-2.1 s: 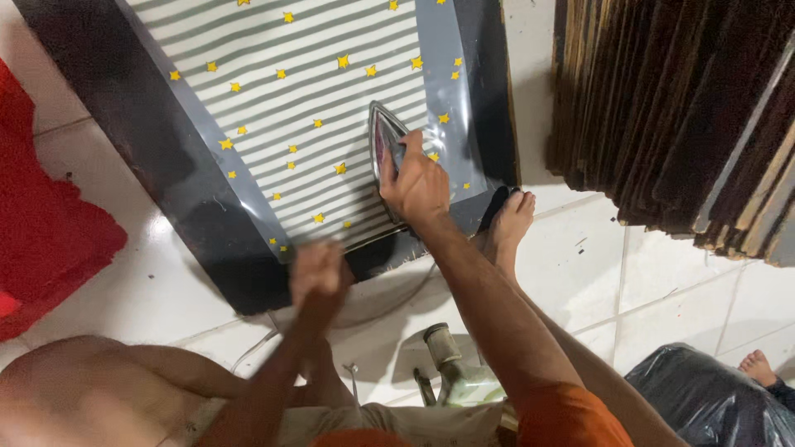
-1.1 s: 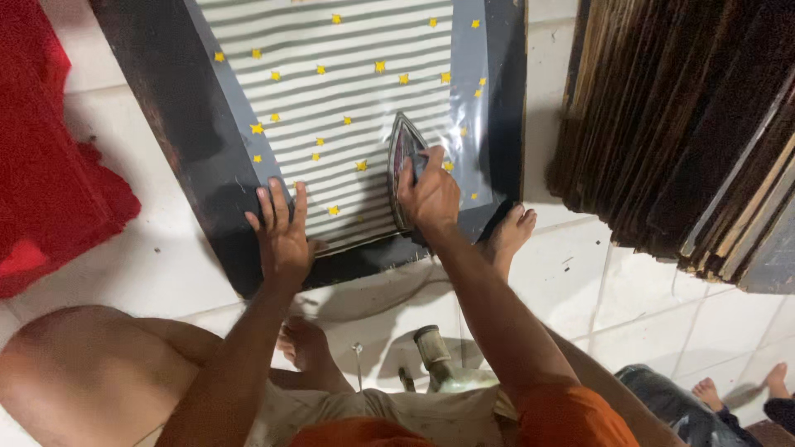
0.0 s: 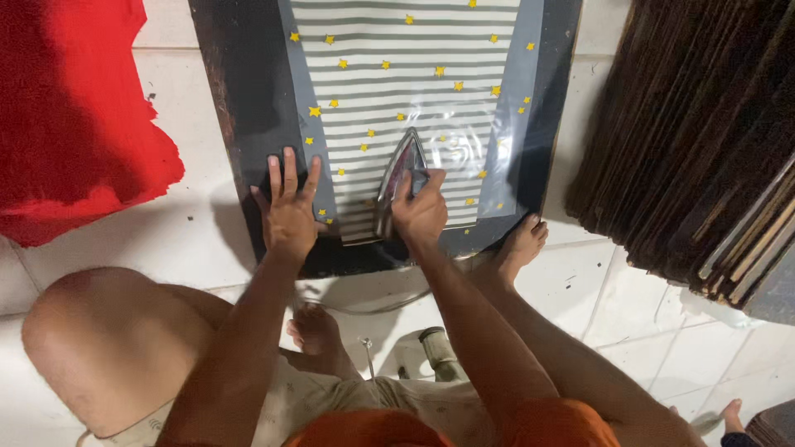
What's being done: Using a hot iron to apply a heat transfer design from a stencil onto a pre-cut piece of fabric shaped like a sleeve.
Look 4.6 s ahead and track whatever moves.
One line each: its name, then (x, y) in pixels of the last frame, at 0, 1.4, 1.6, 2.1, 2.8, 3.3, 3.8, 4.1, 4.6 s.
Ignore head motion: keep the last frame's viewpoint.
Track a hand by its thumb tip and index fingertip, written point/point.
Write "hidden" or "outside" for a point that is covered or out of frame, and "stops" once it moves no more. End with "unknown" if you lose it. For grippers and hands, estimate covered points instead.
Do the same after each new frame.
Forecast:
chrome and red corded clothes iron: (404, 186) (422, 192) (420, 189) (370, 144) (364, 139) (364, 139) (365, 140) (360, 144) (331, 79)
left hand: (321, 235)/(319, 166) (315, 227)/(271, 154) (315, 224)/(271, 154) (311, 228)/(268, 159) stops
right hand: (407, 181)/(424, 181) (427, 189)/(439, 189) (426, 184)/(440, 186) (381, 134)/(397, 138) (374, 124)/(388, 132) (373, 122)/(389, 132) (376, 124)/(392, 133) (370, 124)/(387, 129) (330, 62)/(346, 61)

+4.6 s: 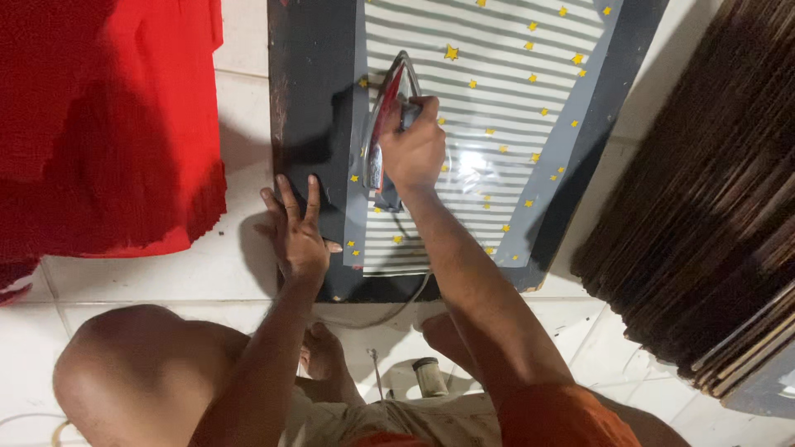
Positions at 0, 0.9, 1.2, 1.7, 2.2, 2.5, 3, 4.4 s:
chrome and red corded clothes iron: (395, 127) (445, 134) (478, 141) (481, 135) (465, 83) (474, 83) (517, 112) (546, 131)
left hand: (335, 251)/(314, 183) (365, 239)/(315, 182) (361, 244)/(315, 184) (419, 189)/(405, 148) (412, 191)/(401, 150) (411, 192)/(402, 151) (416, 190)/(400, 149) (427, 191)/(411, 149)
right hand: (399, 112)/(412, 112) (412, 142)/(426, 123) (460, 141)/(471, 131) (471, 139)/(477, 130) (458, 81)/(472, 74) (456, 85)/(470, 75) (497, 121)/(512, 103) (525, 129)/(547, 120)

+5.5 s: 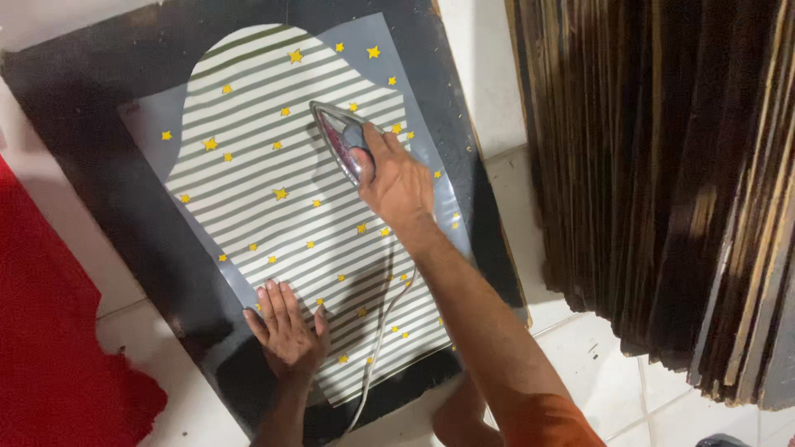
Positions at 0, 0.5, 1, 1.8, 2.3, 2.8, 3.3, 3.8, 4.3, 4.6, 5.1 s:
chrome and red corded clothes iron: (358, 151) (373, 137) (359, 109) (328, 89) (322, 84) (325, 82) (245, 116) (237, 118) (245, 120) (234, 167) (226, 166)
right hand: (359, 156)/(369, 130) (359, 148)/(367, 125) (363, 116)/(366, 89) (339, 79)/(339, 64) (326, 67)/(329, 48) (330, 67)/(333, 43) (241, 105)/(245, 82) (232, 104)/(243, 80) (237, 105)/(251, 82) (238, 163)/(243, 137) (226, 160)/(232, 133)

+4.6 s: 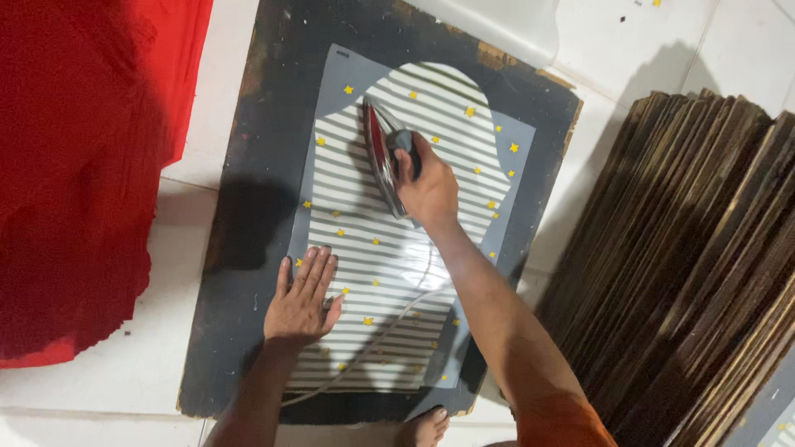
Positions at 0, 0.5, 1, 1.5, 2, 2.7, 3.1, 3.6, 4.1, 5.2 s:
chrome and red corded clothes iron: (391, 155) (387, 150) (398, 177) (389, 156) (358, 184) (329, 189) (335, 188) (332, 213) (332, 284) (392, 249)
left hand: (343, 303)/(336, 262) (344, 304)/(336, 264) (345, 304)/(336, 264) (343, 304)/(335, 264) (340, 302)/(332, 263) (318, 303)/(317, 269) (292, 328)/(291, 295) (294, 333)/(293, 302) (288, 336)/(288, 302) (290, 325)/(293, 301)
right hand: (403, 157)/(411, 140) (398, 149)/(407, 132) (408, 180)/(417, 162) (400, 157)/(410, 136) (365, 187)/(374, 168) (335, 189)/(346, 170) (338, 189)/(348, 174) (326, 219)/(343, 205) (335, 296)/(352, 272) (368, 258)/(379, 224)

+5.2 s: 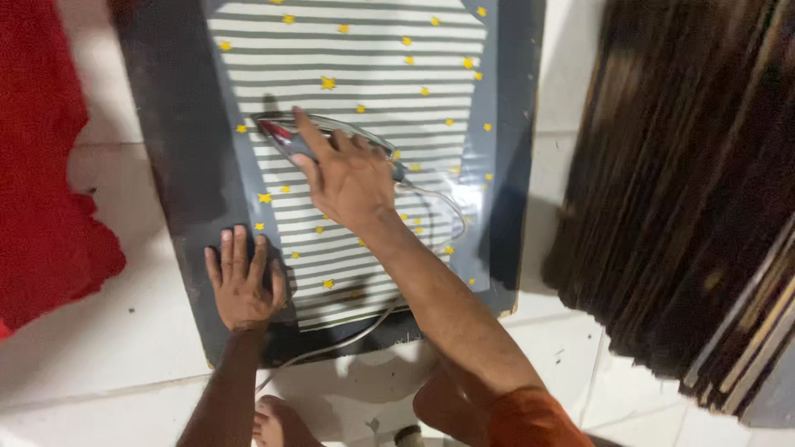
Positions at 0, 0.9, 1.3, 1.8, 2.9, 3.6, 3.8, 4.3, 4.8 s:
chrome and red corded clothes iron: (327, 145) (373, 164) (343, 236) (324, 268) (331, 249) (361, 239) (359, 239) (345, 258) (335, 244)
left hand: (275, 268)/(266, 243) (273, 268)/(262, 243) (266, 273)/(258, 247) (347, 353)/(338, 333) (321, 329)/(287, 291) stops
right hand: (299, 164)/(299, 120) (356, 176)/(360, 138) (328, 250)/(339, 218) (317, 280)/(327, 250) (320, 263)/(331, 236) (347, 254)/(361, 230) (346, 254)/(362, 228) (330, 275)/(343, 248) (326, 259)/(343, 234)

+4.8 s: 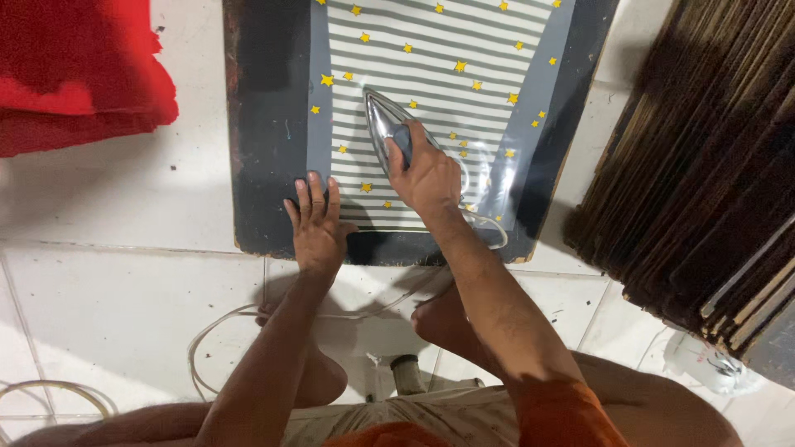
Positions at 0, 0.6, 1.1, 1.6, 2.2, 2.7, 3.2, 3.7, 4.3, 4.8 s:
chrome and red corded clothes iron: (400, 139) (378, 182) (383, 181) (386, 180) (464, 138) (478, 179) (475, 189) (461, 205) (287, 276) outside
left hand: (355, 235)/(333, 186) (347, 232)/(324, 182) (348, 232)/(327, 182) (348, 233)/(326, 183) (349, 236)/(328, 186) (345, 238)/(326, 184) (348, 233)/(324, 183) (351, 225)/(324, 178) (275, 290)/(276, 294) outside
right hand: (392, 149)/(407, 133) (362, 196)/(375, 171) (363, 196)/(377, 170) (364, 198)/(378, 173) (445, 145)/(461, 128) (455, 197)/(468, 176) (453, 209)/(468, 188) (440, 217)/(458, 210) (321, 343)/(308, 324) (514, 227)/(526, 238)

